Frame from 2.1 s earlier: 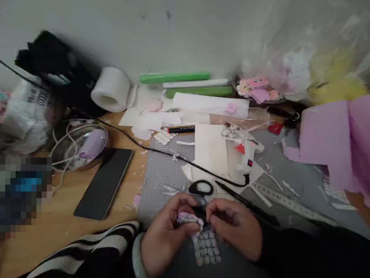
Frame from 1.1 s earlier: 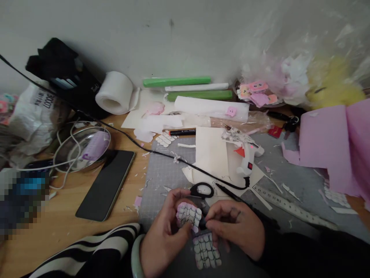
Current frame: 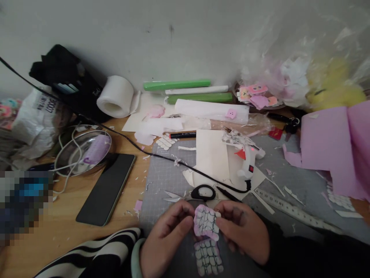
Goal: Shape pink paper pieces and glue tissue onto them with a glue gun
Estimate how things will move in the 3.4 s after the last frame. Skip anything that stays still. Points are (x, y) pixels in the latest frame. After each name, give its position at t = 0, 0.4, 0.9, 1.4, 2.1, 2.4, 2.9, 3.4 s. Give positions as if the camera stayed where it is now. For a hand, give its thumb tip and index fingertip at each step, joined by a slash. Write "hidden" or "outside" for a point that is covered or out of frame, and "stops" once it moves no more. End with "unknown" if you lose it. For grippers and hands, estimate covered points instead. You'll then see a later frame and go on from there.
pink paper piece with white scale pattern: (206, 222) (208, 224) (207, 224) (206, 218) (203, 216) (203, 214) (202, 218) (204, 219)
left hand: (198, 216)/(199, 223) (200, 217)/(199, 224) (202, 216)/(195, 226) (192, 206)/(196, 229) (198, 214)/(195, 228) (193, 213)/(199, 229) (201, 219)/(200, 234) (206, 231)/(205, 232)
right hand: (209, 220)/(215, 224) (212, 221)/(215, 224) (211, 223)/(215, 226) (212, 220)/(213, 225) (211, 210)/(215, 222) (211, 211)/(216, 222) (208, 223)/(213, 228) (206, 226)/(215, 234)

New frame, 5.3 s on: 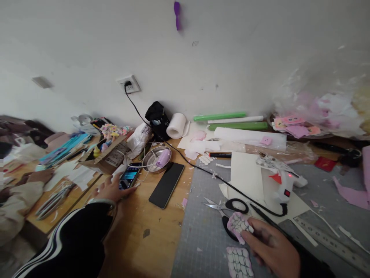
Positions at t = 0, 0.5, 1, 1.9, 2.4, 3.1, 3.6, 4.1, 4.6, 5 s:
pink paper piece with white scale pattern: (239, 226) (239, 227) (239, 228) (244, 224) (242, 226) (238, 235) (237, 235) (240, 237) (238, 242) (238, 240)
right hand: (237, 231)/(247, 243) (237, 232)/(247, 244) (238, 231)/(249, 245) (247, 226)/(247, 234) (245, 219)/(248, 230) (239, 225)/(247, 239) (237, 228)/(247, 240) (237, 228)/(248, 240) (236, 236)/(247, 248) (236, 238)/(246, 248)

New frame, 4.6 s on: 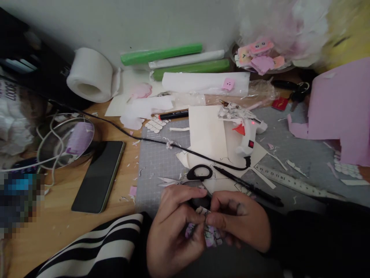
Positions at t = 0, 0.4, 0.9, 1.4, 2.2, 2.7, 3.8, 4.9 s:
pink paper piece with white scale pattern: (205, 226) (204, 227) (201, 231) (201, 229) (200, 222) (203, 218) (204, 215) (200, 218)
left hand: (196, 214)/(204, 226) (203, 226)/(210, 235) (209, 228)/(211, 232) (206, 229)/(210, 237) (209, 224)/(207, 224) (203, 218)/(204, 229) (204, 223)/(210, 231) (207, 224)/(206, 229)
right hand: (202, 222)/(215, 223) (201, 228)/(215, 225) (201, 225)/(212, 223) (200, 226)/(212, 225) (198, 220)/(213, 221) (199, 215)/(213, 223) (207, 215)/(216, 220) (203, 220)/(217, 224)

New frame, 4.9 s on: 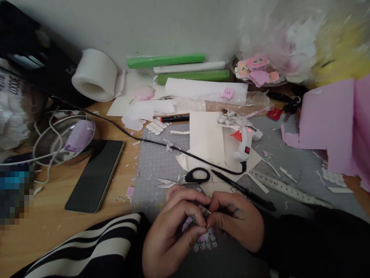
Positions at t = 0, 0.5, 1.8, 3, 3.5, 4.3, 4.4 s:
pink paper piece with white scale pattern: (198, 219) (201, 218) (207, 217) (214, 217) (214, 220) stops
left hand: (204, 225)/(203, 230) (201, 220)/(204, 225) (202, 206)/(202, 216) (200, 209)/(204, 211) (197, 212)/(206, 216) (189, 210)/(193, 224) (194, 214)/(199, 227)
right hand: (200, 220)/(213, 225) (201, 213)/(214, 222) (205, 204)/(209, 211) (204, 206)/(207, 212) (199, 213)/(209, 214) (201, 209)/(208, 213) (201, 210)/(208, 215)

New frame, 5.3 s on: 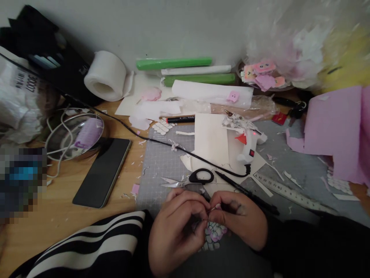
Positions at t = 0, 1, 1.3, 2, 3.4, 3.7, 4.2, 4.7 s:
pink paper piece with white scale pattern: (215, 225) (217, 225) (216, 224) (217, 226) (220, 207) (213, 211) (205, 201) (198, 195)
left hand: (201, 216)/(210, 223) (206, 216)/(210, 216) (208, 215)/(210, 222) (206, 224)/(210, 229) (202, 215)/(210, 205) (203, 211)/(207, 206) (195, 201)/(196, 205) (191, 197)/(189, 194)
right hand: (203, 216)/(214, 219) (205, 215)/(214, 219) (205, 213)/(215, 222) (207, 218)/(217, 229) (212, 200)/(207, 193) (209, 209)/(206, 194) (209, 202)/(210, 201) (206, 203)/(207, 196)

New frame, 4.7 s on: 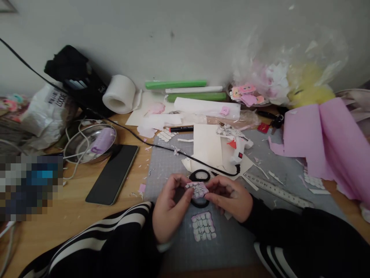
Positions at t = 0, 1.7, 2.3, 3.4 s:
pink paper piece with white scale pattern: (197, 189) (171, 186) stops
black-handled scissors: (193, 181) (193, 181) (193, 181) (235, 189)
torn white tissue sheet: (156, 123) (145, 109) (167, 210) (172, 187)
left hand: (191, 189)/(190, 187) (122, 90)/(122, 88) (150, 202)/(148, 197) (160, 178)/(156, 167)
right hand: (203, 194)/(204, 191) (249, 165)/(254, 179) (220, 198)/(215, 193) (249, 214)/(228, 203)

